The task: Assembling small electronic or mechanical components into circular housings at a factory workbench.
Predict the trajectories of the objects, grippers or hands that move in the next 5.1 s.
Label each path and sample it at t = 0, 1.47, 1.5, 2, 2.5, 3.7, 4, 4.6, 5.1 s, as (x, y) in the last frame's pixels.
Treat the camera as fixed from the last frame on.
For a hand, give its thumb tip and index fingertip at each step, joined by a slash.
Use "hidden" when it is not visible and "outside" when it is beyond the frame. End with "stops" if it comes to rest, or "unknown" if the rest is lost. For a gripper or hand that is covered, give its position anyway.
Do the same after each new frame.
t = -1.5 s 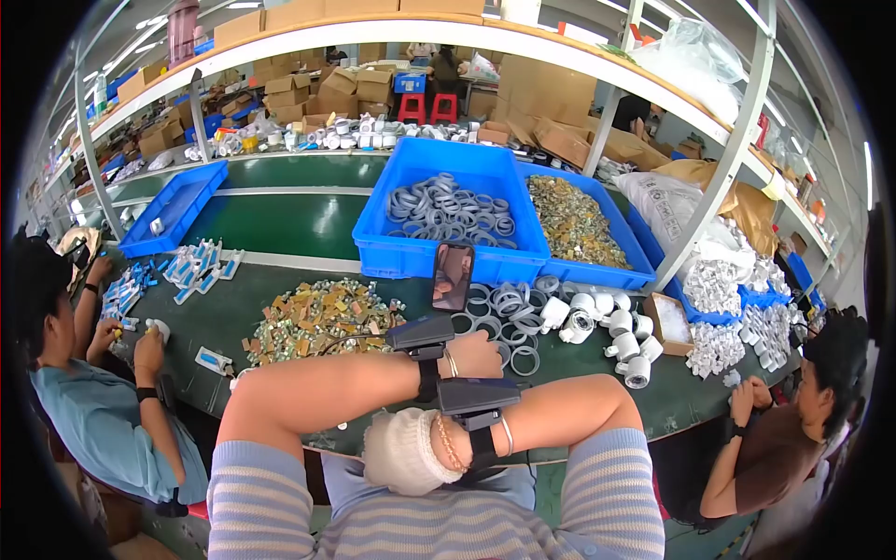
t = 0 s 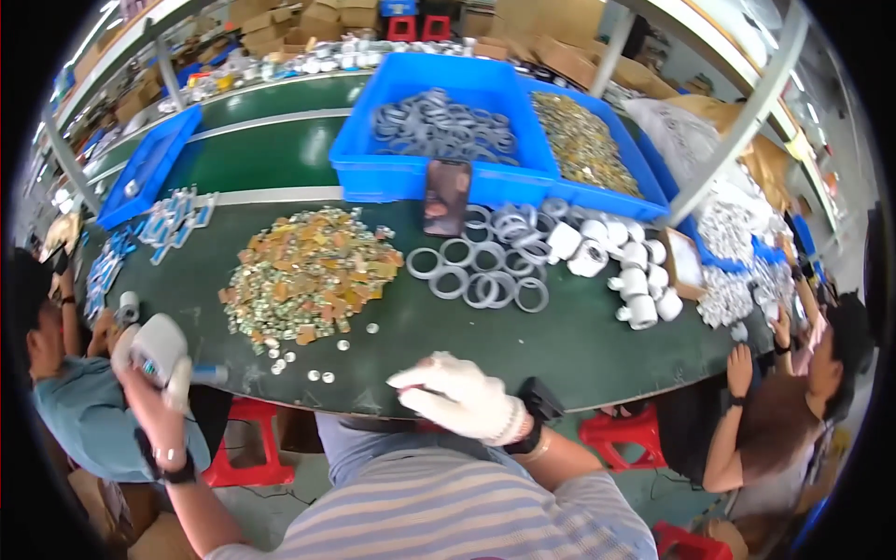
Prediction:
white round housing with display: (158, 347) (447, 316) (448, 315) (448, 328) (448, 326) (174, 270) (204, 261) stops
gray plastic ring: hidden (460, 325) (458, 324) (451, 337) (454, 334) (181, 267) (205, 259) (194, 257) (194, 257)
white round housing with display: hidden hidden hidden hidden hidden hidden hidden (444, 356) (392, 369)
gray plastic ring: hidden hidden hidden hidden hidden hidden hidden (484, 287) (464, 300)
left hand: (184, 362)/(138, 327) (423, 330)/(436, 311) (421, 330)/(437, 311) (456, 406)/(436, 315) (457, 402)/(435, 315) (186, 290)/(168, 261) (212, 262)/(189, 234) (450, 381)/(430, 326) (399, 381)/(385, 340)
right hand: (410, 399)/(400, 385) (482, 363)/(475, 336) (481, 367)/(471, 342) (474, 383)/(472, 354) (478, 378)/(477, 352) (519, 332)/(505, 328) (621, 312)/(626, 308) (437, 386)/(454, 327) (471, 324)/(470, 312)

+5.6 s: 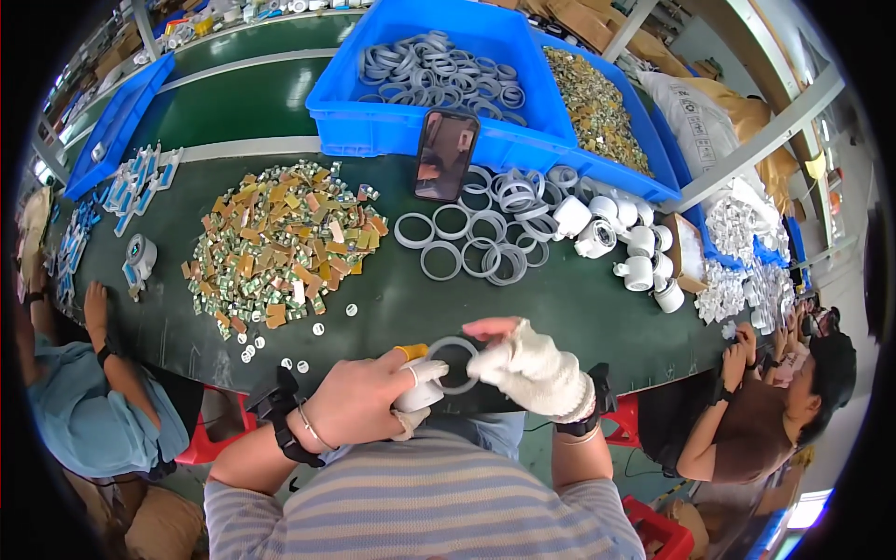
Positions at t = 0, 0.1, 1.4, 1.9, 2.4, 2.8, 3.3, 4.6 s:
white round housing with display: (419, 385) (420, 377) (421, 339) (426, 351) (425, 353) (425, 355) (426, 358) (432, 390)
gray plastic ring: (452, 364) (447, 350) (442, 369) (439, 378) (436, 379) (437, 379) (433, 377) (434, 392)
left hand: (420, 414)/(444, 369) (419, 400)/(438, 358) (426, 390)/(408, 302) (434, 410)/(410, 312) (435, 412)/(413, 313) (435, 414)/(414, 317) (436, 411)/(417, 320) (445, 425)/(457, 372)
right hand: (478, 384)/(469, 366) (486, 347)/(485, 322) (473, 371)/(467, 359) (469, 380)/(464, 368) (465, 380)/(455, 366) (463, 381)/(458, 367) (461, 375)/(457, 366) (417, 398)/(428, 357)

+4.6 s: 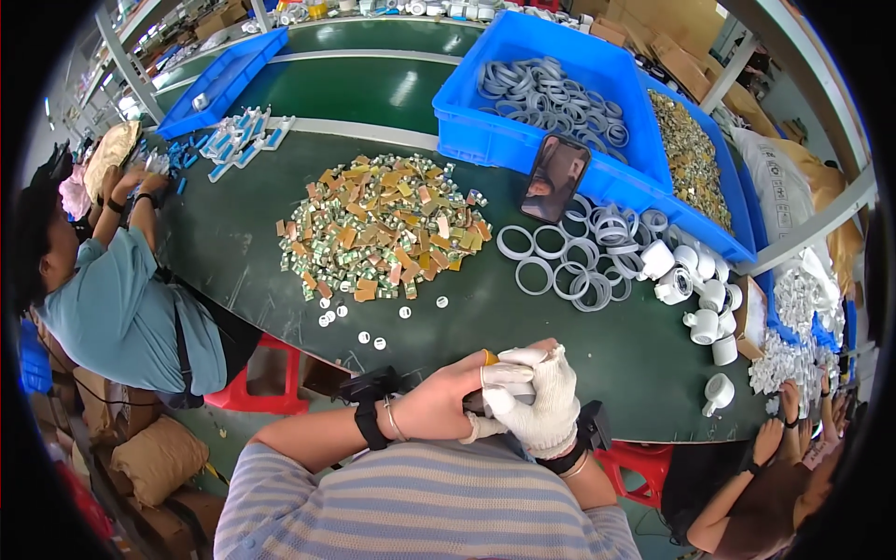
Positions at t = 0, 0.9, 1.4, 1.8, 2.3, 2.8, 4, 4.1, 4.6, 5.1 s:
white round housing with display: (501, 391) (568, 362) (550, 358) (537, 365) (534, 368) (535, 378) (536, 384) stops
gray plastic ring: (504, 392) (574, 351) (570, 342) (560, 347) (548, 352) hidden hidden hidden hidden hidden
small green circuit board: hidden hidden hidden (510, 357) (507, 362) (511, 377) (509, 384) (511, 384) (507, 383) (506, 394)
left hand: (501, 429)/(530, 378) (399, 308)/(393, 299) (491, 344)/(496, 325) (503, 359)/(508, 341) (494, 368)/(497, 352) (494, 389)/(502, 369) (491, 399)/(499, 377) (492, 396)/(499, 377) (487, 395)/(493, 377) (492, 400)/(502, 387)
right hand: (486, 395)/(507, 358) (567, 366)/(577, 355) (553, 374)/(558, 365) (522, 375)/(531, 367) (520, 376)/(525, 367) (528, 385)/(532, 377) (518, 395)/(525, 386) (522, 392)/(531, 387) (520, 393)/(524, 386) (514, 409)/(519, 400)

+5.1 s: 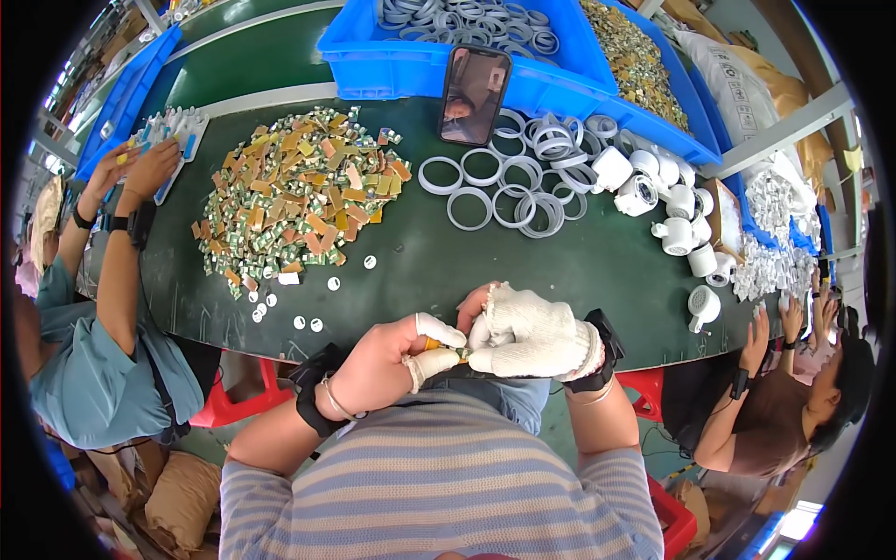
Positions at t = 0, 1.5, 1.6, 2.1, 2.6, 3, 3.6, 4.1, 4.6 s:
white round housing with display: (493, 333) (477, 340) (466, 343) (182, 193) (158, 213) stops
white round housing with display: (704, 305) (704, 305) (704, 305) (704, 305) (704, 305) (704, 305) (704, 305) (659, 286) (356, 283)
left hand: (448, 363)/(456, 345) (445, 364)/(447, 344) (451, 357)/(455, 340) (159, 205)/(156, 199) (267, 268)/(224, 210) (337, 278)/(282, 218) (346, 225)/(329, 177) (404, 334)/(391, 264) (334, 289)/(350, 256)
right hand: (474, 369)/(478, 356) (461, 365)/(467, 353) (465, 351)/(469, 341) (502, 333)/(505, 301) (500, 345)/(503, 326) (498, 350)/(499, 332) (628, 317)/(633, 306) (639, 286)/(659, 269) (437, 228)/(440, 196)

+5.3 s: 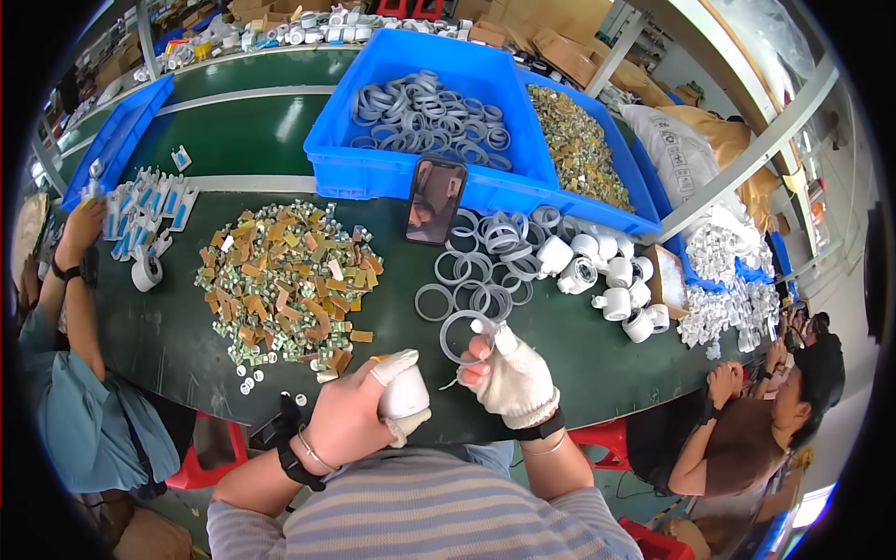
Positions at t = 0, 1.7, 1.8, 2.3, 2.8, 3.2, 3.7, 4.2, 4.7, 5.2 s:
white round housing with display: (403, 392) (418, 378) (416, 384) (419, 420) (482, 387) (495, 380) (495, 380) (491, 379) (458, 419) (459, 421)
gray plastic ring: (466, 337) (429, 407) (427, 403) (421, 419) (478, 380) (496, 377) (496, 377) (492, 375) (470, 404) hidden
small green circuit board: hidden hidden hidden hidden hidden (356, 416) (395, 428) (409, 378) hidden hidden
left hand: (418, 421)/(407, 359) (428, 434)/(401, 341) (426, 436)/(408, 350) (440, 448)/(441, 394) (346, 395)/(323, 357) (344, 415)/(353, 415) (382, 425)/(401, 425) (398, 385)/(403, 368) (430, 406)/(445, 392) (421, 412)/(443, 397)
right hand: (512, 330)/(481, 326) (453, 417)/(450, 397) (450, 410)/(450, 387) (405, 422)/(424, 381) (467, 366)/(480, 362) (434, 404)/(437, 381) (399, 428)/(389, 424) (464, 411)/(466, 400) (459, 418)/(459, 408) (446, 418)/(434, 380)

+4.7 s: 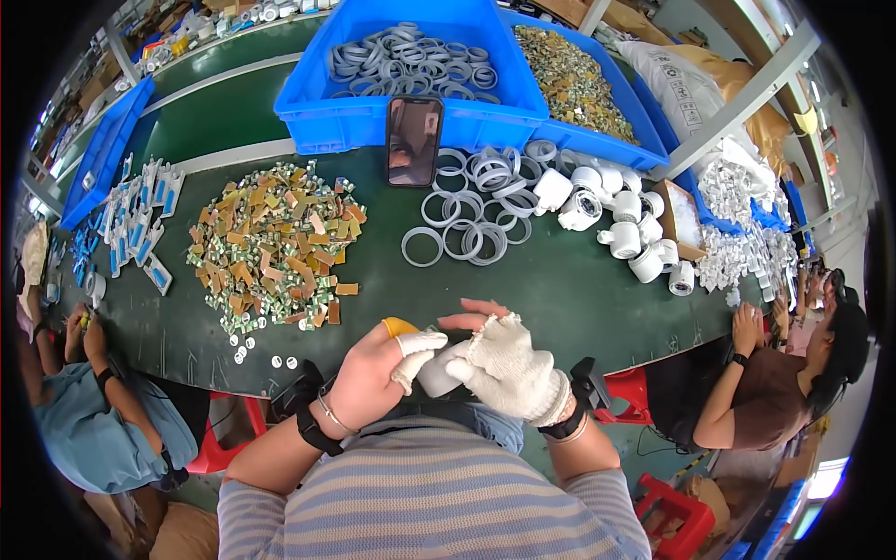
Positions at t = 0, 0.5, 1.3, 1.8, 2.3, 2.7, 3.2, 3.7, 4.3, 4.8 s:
white round housing with display: (445, 371) (450, 373) (446, 343) (460, 378) (445, 359) (436, 361) (435, 363) (431, 367) (426, 365) (416, 384)
gray plastic ring: (458, 353) hidden hidden hidden hidden hidden (431, 348) (427, 352) (417, 355) hidden
small green circuit board: hidden hidden hidden (420, 356) (421, 357) (420, 357) (421, 362) (421, 368) (415, 378) (412, 368)
left hand: (421, 358)/(435, 341) (413, 366)/(435, 348) (400, 338)/(399, 326) (413, 371)/(414, 344) (408, 376)/(414, 351) (406, 375)/(410, 354) (408, 377)/(410, 355) (414, 389)/(413, 363) (412, 391)/(411, 372) (401, 378)/(407, 360)
right hand: (452, 370)/(452, 359) (438, 371)/(426, 330) (430, 341)/(436, 332) (448, 360)/(448, 354) (438, 358)/(442, 359) (435, 352)/(438, 353) (439, 362)/(439, 356) (437, 370)/(439, 361) (423, 383)/(429, 370) (417, 378)/(423, 367)

